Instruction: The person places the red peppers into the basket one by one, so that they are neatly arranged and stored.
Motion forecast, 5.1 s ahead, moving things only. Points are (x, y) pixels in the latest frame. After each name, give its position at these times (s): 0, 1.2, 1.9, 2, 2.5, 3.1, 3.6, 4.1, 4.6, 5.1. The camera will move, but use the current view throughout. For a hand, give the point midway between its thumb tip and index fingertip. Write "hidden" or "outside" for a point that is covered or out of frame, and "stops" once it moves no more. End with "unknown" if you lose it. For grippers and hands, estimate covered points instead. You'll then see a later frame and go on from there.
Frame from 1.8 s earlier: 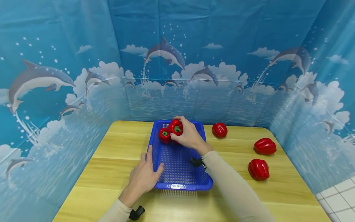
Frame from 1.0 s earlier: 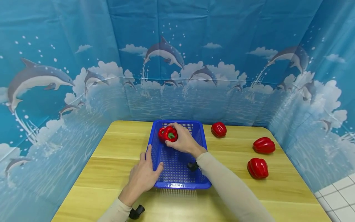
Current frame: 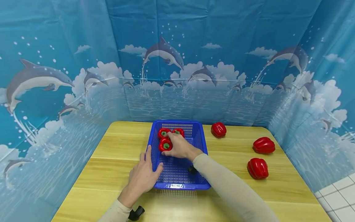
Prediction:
right hand: (169, 145) (169, 145) (170, 145) (170, 145) (170, 137) (175, 134) (185, 135) (201, 142) (215, 148) (229, 151)

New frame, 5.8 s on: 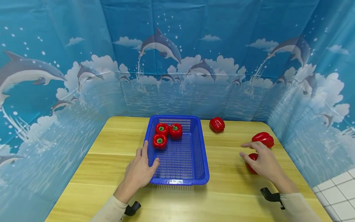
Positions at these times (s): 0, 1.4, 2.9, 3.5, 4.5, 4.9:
red bell pepper: (253, 163) (255, 162) (253, 162) (247, 160) (239, 159) (236, 159)
right hand: (246, 151) (256, 158) (256, 159) (250, 157) (243, 155) (240, 155)

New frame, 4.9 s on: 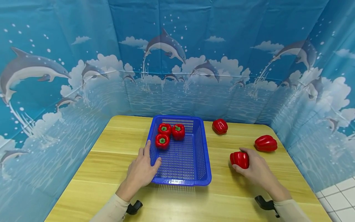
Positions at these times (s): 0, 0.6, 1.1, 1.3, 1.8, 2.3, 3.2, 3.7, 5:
red bell pepper: (240, 160) (235, 158) (231, 156) (230, 155) (227, 152) (224, 146) (217, 138) (209, 136) (193, 130)
right hand: (243, 157) (238, 155) (234, 154) (234, 153) (230, 150) (229, 144) (222, 137) (213, 134) (197, 130)

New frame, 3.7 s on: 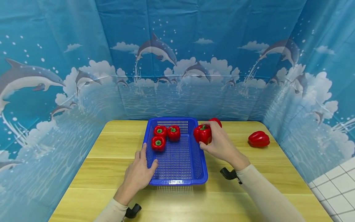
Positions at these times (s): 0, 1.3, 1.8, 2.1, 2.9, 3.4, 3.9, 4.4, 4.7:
red bell pepper: (203, 134) (187, 130) (181, 130) (177, 131) (175, 137) (174, 142) stops
right hand: (207, 133) (191, 130) (186, 130) (182, 131) (181, 139) (180, 145) (179, 144) (181, 142) (182, 138)

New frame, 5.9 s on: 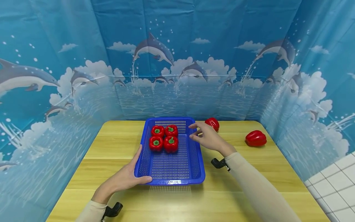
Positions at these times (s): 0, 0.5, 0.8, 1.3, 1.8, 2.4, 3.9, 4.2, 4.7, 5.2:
right hand: (195, 132) (199, 130) (203, 129) (209, 126) (212, 123) (215, 120) (218, 123) (220, 123) (221, 120) (220, 119)

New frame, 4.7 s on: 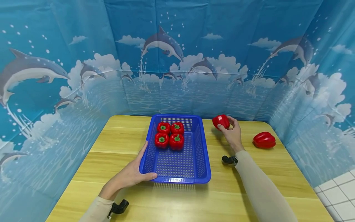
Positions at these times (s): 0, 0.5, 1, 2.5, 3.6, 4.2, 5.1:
red bell pepper: (221, 122) (221, 122) (217, 124) (198, 131) (179, 139) (170, 146) (160, 155)
right hand: (229, 120) (228, 118) (224, 122) (203, 132) (185, 141) (176, 149) (170, 155)

